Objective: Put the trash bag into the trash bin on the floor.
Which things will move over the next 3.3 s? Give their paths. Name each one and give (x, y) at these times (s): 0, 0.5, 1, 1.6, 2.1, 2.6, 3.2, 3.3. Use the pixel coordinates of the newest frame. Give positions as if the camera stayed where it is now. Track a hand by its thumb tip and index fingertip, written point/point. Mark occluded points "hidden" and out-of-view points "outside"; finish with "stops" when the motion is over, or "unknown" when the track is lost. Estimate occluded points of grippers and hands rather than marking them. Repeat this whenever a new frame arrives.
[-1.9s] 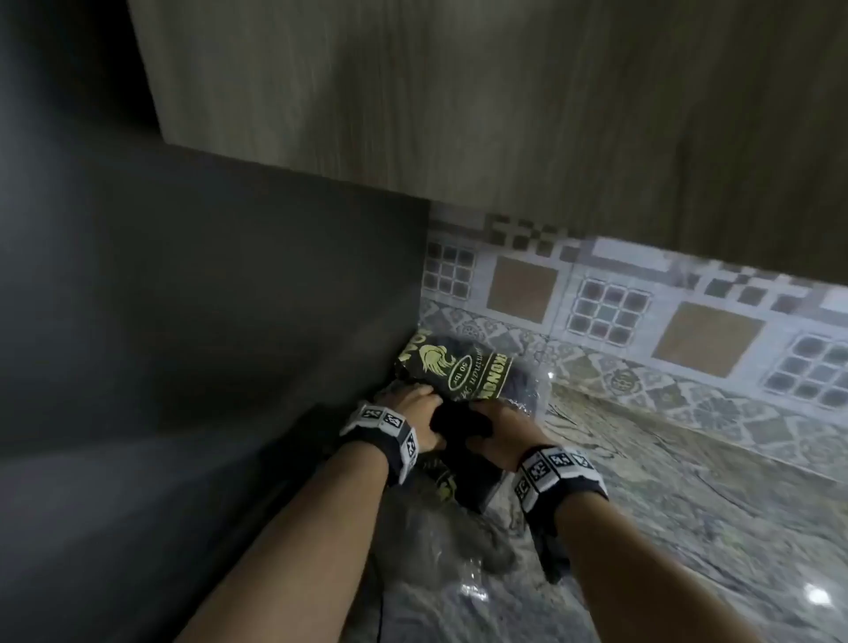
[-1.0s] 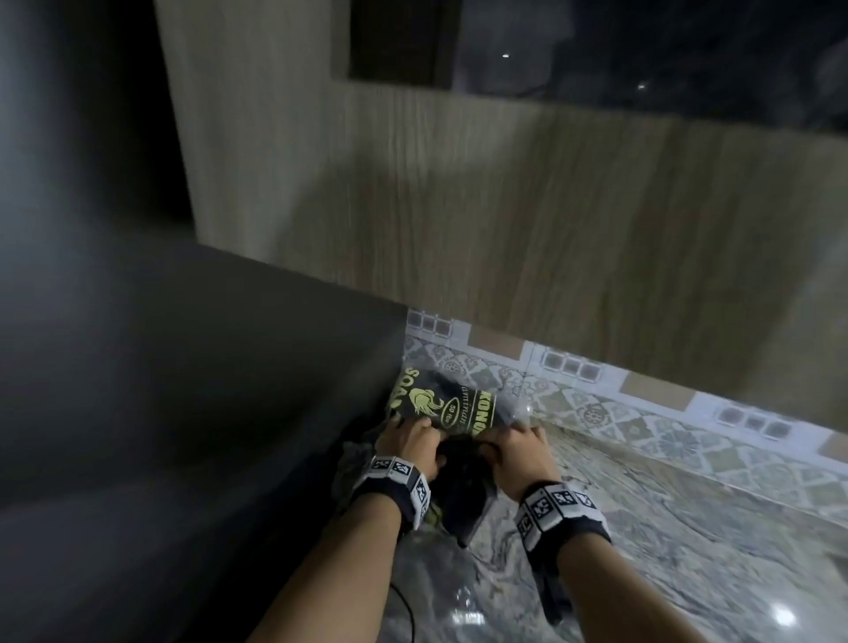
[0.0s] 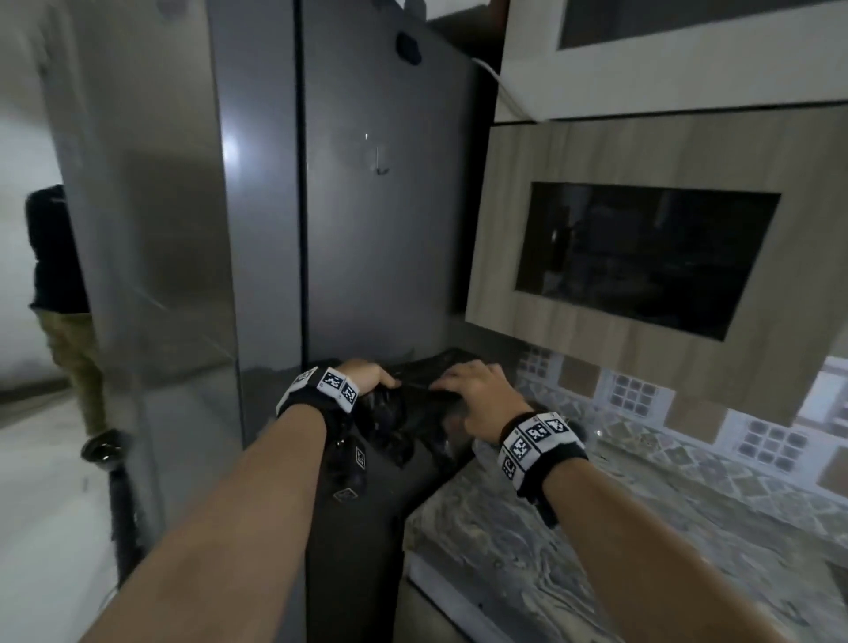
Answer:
black plastic trash bag: (413, 414) (406, 385) (405, 440) (425, 494) (397, 482) (408, 483) (428, 482) (432, 495)
left hand: (404, 383)/(392, 386) (376, 382)/(364, 375) (415, 359)/(410, 378) (407, 386)/(407, 394) (363, 347)/(382, 349) (453, 405)/(412, 388) (387, 412)/(375, 420) (387, 410)/(379, 423)
right hand: (452, 417)/(432, 388) (451, 365)/(444, 370) (403, 403)/(402, 403) (426, 365)/(411, 377) (437, 376)/(438, 373) (413, 365)/(414, 357) (463, 379)/(463, 368) (462, 390)/(466, 381)

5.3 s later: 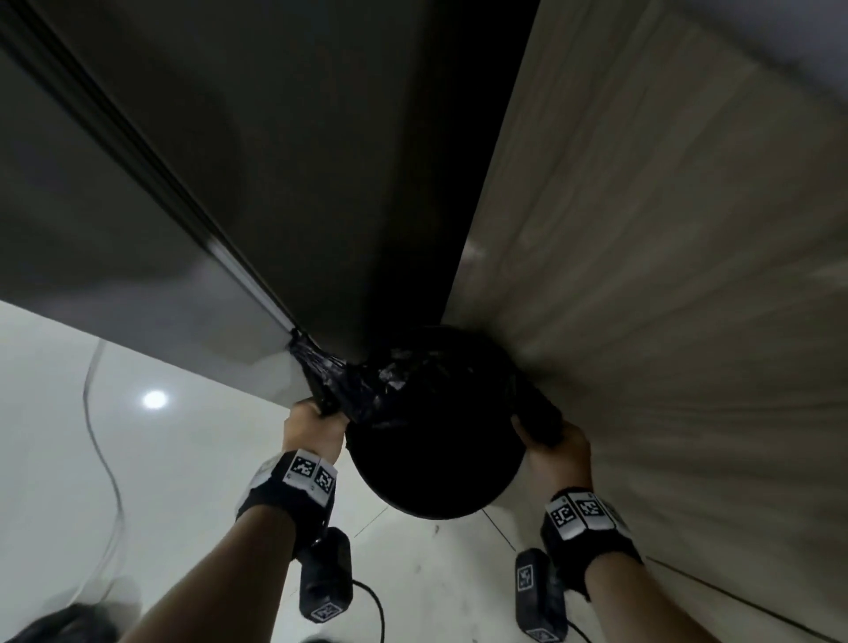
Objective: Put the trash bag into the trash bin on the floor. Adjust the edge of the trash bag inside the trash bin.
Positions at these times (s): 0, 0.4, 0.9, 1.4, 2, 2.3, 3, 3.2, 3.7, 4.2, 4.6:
black plastic trash bag: (431, 398) (431, 430) (448, 424) (452, 438) (443, 435) (447, 448) (438, 432) (440, 422) (426, 432) (423, 438) (431, 441)
left hand: (347, 409)/(344, 424) (384, 561)/(346, 553) (397, 408)/(368, 434) (405, 395)/(410, 386) (387, 397)/(394, 389) (427, 406)/(407, 394) (385, 378)/(387, 382) (383, 362)/(394, 362) (357, 376)/(375, 377) (353, 388)/(366, 384) (365, 392)/(377, 396)
right hand: (509, 421)/(515, 423) (525, 432)/(567, 392) (545, 411)/(553, 411) (573, 440)/(581, 425) (515, 410)/(502, 406) (520, 391)/(525, 417) (520, 374)/(516, 378) (513, 371)/(514, 381) (502, 356)/(485, 375) (485, 388)/(490, 400) (516, 398)/(505, 384)

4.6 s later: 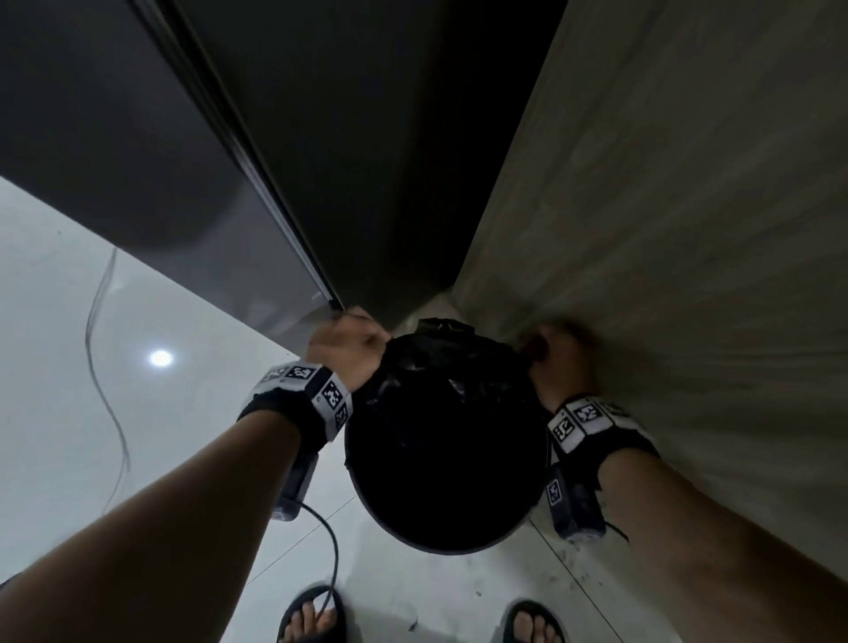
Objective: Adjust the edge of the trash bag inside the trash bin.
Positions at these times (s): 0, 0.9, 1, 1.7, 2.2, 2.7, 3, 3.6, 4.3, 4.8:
black plastic trash bag: (447, 398) (440, 412) (442, 412) (441, 437) (440, 438) (443, 441) (445, 458) (432, 447) (426, 451) (441, 455)
left hand: (378, 341)/(391, 347) (353, 392)/(349, 361) (400, 410)/(393, 356) (348, 563)/(361, 564) (315, 445)/(319, 447) (364, 355)/(350, 381) (418, 360)/(410, 349) (436, 527)/(429, 503) (463, 512)/(446, 512) (430, 519)/(422, 470)
right hand: (541, 355)/(528, 342) (533, 376)/(560, 359) (493, 398)/(515, 348) (531, 542)/(530, 554) (560, 440)/(558, 423) (528, 370)/(534, 364) (473, 355)/(472, 358) (475, 441)/(471, 386) (433, 420)/(434, 400) (490, 503)/(499, 472)

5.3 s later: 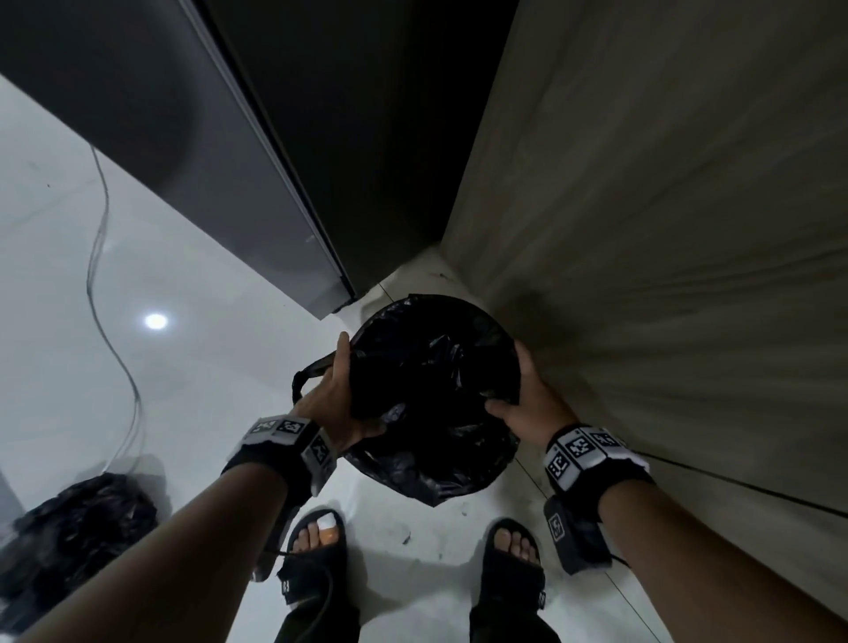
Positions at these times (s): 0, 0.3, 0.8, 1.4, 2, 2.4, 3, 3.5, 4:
black plastic trash bag: (431, 395) (431, 399) (436, 399) (435, 390) (433, 397) (431, 396) (430, 398) (431, 404) (435, 318)
round trash bin: (432, 398) (432, 398) (432, 398) (432, 398) (432, 398) (432, 398) (432, 398) (431, 407) (435, 322)
left hand: (388, 421)/(345, 335) (372, 441)/(325, 385) (375, 499)/(350, 443) (382, 471)/(365, 438) (360, 366)/(354, 366) (383, 336)/(378, 313) (366, 393)/(346, 333) (357, 457)/(351, 345) (369, 357)/(355, 254)
right hand: (487, 399)/(512, 334) (510, 404)/(561, 382) (469, 494)/(468, 492) (467, 495)/(473, 487) (514, 377)/(514, 382) (484, 337)/(486, 319) (498, 379)/(520, 328) (506, 432)/(505, 336) (500, 334)/(514, 258)

